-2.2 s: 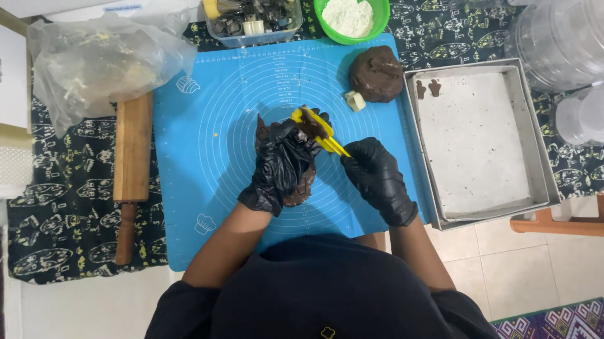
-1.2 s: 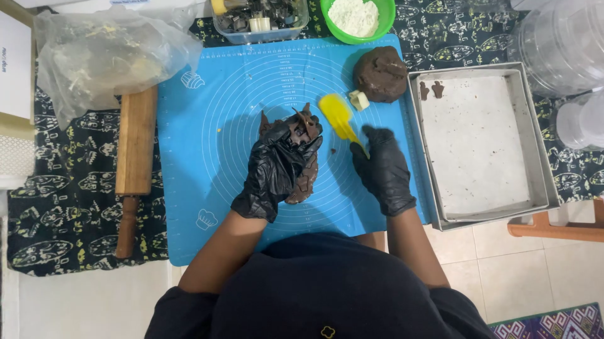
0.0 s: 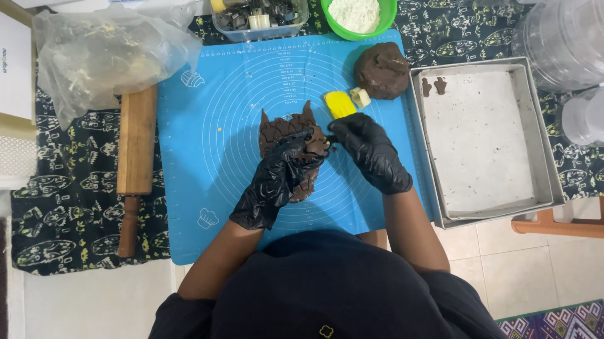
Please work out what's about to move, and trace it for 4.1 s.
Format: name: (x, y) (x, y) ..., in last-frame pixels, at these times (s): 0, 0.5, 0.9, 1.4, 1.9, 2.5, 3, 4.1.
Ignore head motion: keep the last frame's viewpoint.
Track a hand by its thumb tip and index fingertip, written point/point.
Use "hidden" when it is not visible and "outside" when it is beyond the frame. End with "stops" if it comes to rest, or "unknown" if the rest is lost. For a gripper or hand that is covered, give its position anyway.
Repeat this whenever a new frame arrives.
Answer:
chocolate dough cookie cut-out: (317, 146) (318, 139) (326, 132) (332, 134) (453, 86) (449, 94) (451, 87) (451, 83)
left hand: (307, 162)/(304, 140) (309, 163)/(300, 132) (329, 156)/(315, 116) (342, 165)/(322, 120) (294, 141)/(270, 102) (244, 128)/(232, 102) (243, 128)/(236, 102) (272, 88)/(273, 56)
right hand: (334, 126)/(333, 124) (351, 117)/(352, 105) (342, 135)/(335, 129) (342, 137)/(333, 130) (465, 93)/(458, 88) (457, 91)/(453, 87) (452, 87)/(450, 82) (376, 140)/(376, 124)

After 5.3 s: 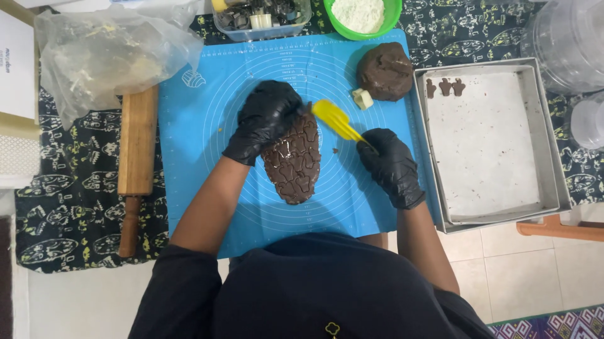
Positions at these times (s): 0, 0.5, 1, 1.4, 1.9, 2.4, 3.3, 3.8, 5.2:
yellow spatula: (348, 131) (354, 109) (364, 141) (341, 152) (347, 158) (344, 165) (349, 155) (371, 118) (332, 112)
left hand: (304, 113)/(301, 105) (267, 101)/(272, 94) (221, 95)/(216, 78) (214, 90)/(216, 75) (218, 90)/(217, 75) (220, 93)/(215, 77) (236, 95)/(225, 78) (245, 97)/(233, 79) (255, 95)/(249, 83)
right hand: (355, 147)/(361, 135) (360, 129)/(367, 119) (383, 145)/(384, 136) (362, 157)/(362, 143) (366, 162)/(364, 148) (373, 170)/(366, 156) (371, 163)/(369, 150) (383, 138)/(384, 129) (344, 119)/(350, 110)

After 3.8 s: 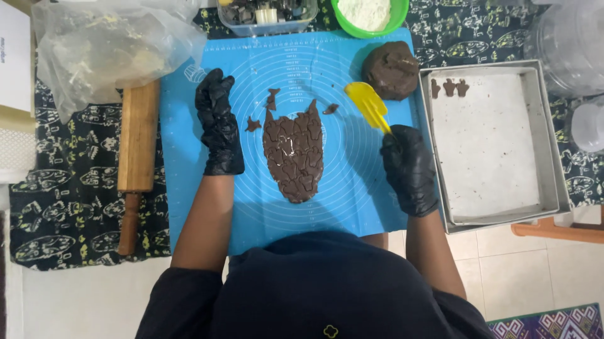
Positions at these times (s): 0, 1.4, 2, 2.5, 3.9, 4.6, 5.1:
yellow spatula: (378, 119) (337, 110) (343, 125) (340, 127) (341, 137) (342, 132) (334, 133)
chocolate dough cookie cut-out: hidden hidden hidden hidden (312, 125) (309, 111) (306, 110)
left hand: (248, 94)/(236, 76) (260, 92)/(254, 80) (259, 92)/(250, 74) (259, 96)/(253, 74) (259, 98)/(254, 83) (277, 101)/(286, 86) (293, 109)/(281, 89)
right hand: (388, 138)/(389, 129) (348, 118)/(353, 109) (349, 137)/(355, 121) (352, 137)/(355, 121) (357, 140)/(351, 133) (357, 136)/(353, 126) (346, 146)/(347, 134)

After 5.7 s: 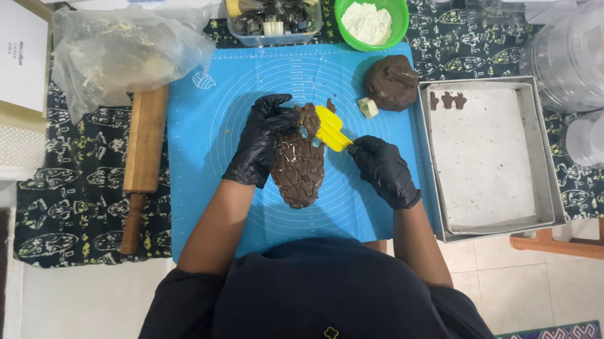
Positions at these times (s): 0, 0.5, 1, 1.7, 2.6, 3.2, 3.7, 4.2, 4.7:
yellow spatula: (341, 141) (345, 143) (355, 142) (367, 130) stops
chocolate dough cookie cut-out: (306, 119) (302, 120) (313, 121) (336, 140) (365, 143) (484, 95) (475, 96) stops
left hand: (299, 117)/(288, 97) (301, 119)/(293, 99) (294, 117)/(305, 107) (272, 156)/(260, 130) (310, 149)/(313, 111) (224, 107)/(235, 96) (226, 108)/(237, 99) stops
right hand: (351, 150)/(349, 145) (358, 153)/(353, 148) (368, 140)/(373, 122) (348, 137)/(348, 136) (374, 143)/(371, 141) (492, 98)/(490, 97) (477, 104)/(476, 101) (468, 100)/(470, 98) (489, 104)/(489, 99)

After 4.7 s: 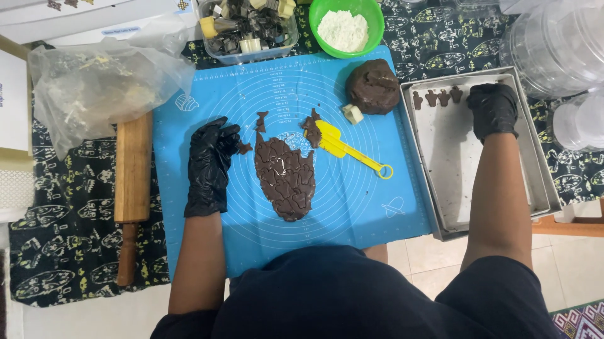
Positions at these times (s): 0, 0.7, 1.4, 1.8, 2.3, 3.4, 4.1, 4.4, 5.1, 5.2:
yellow spatula: (346, 149) (346, 149) (346, 150) (344, 150) (330, 155) (334, 132) stops
chocolate dough cookie cut-out: (312, 133) (312, 133) (312, 133) (312, 128) (296, 134) (313, 142) (321, 149) (330, 152) (488, 91) (480, 91)
left hand: (215, 129)/(223, 119) (215, 128)/(223, 118) (234, 131)/(231, 116) (255, 139)/(251, 120) (287, 144)/(288, 124) (284, 150)/(301, 132) (312, 171)/(298, 133) (322, 188)/(297, 128) (175, 146)/(172, 125) (193, 141)/(177, 123)
right hand: (473, 98)/(473, 93) (467, 95)/(462, 89) (368, 167)/(368, 145) (346, 167)/(356, 150) (346, 171)/(344, 159) (340, 155)/(328, 140) (330, 147)/(325, 146) (331, 165)/(330, 146) (505, 83)/(500, 86) (499, 85)/(495, 84)

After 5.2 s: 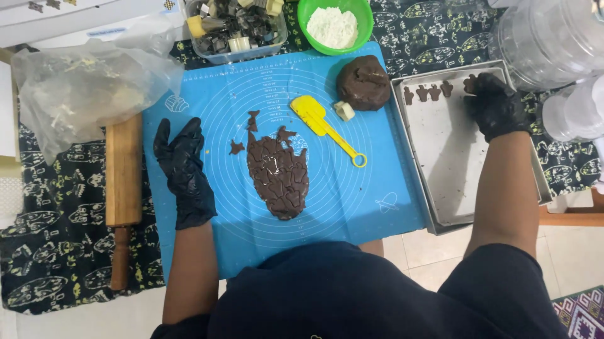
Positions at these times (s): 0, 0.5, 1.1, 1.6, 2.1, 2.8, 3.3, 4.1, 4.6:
yellow spatula: (327, 129) (327, 129) (327, 129) (327, 129) (327, 129) (327, 129) (327, 134) (315, 133) (314, 143)
chocolate dough cookie cut-out: (470, 85) (457, 88) (459, 89) (459, 89) (456, 87) (453, 91) stops
jagged chocolate dough scrap: (284, 136) (284, 136) (284, 136) (284, 136) (284, 136) (284, 136) (284, 136) (272, 125) (270, 129)
left hand: (184, 142)/(166, 124) (184, 139)/(166, 124) (189, 135)/(169, 125) (189, 135)/(167, 123) (184, 137)/(169, 123) (215, 143)/(184, 117) (244, 152)/(228, 125) (242, 118)/(235, 113) (246, 135)/(204, 110)
right hand: (489, 78)/(484, 78) (458, 91)/(461, 91) (464, 91)/(461, 89) (485, 105)/(472, 100) (459, 85)/(457, 88) (387, 134)/(389, 120) (350, 149)/(353, 142) (348, 136)/(342, 124) (332, 150)/(334, 142)

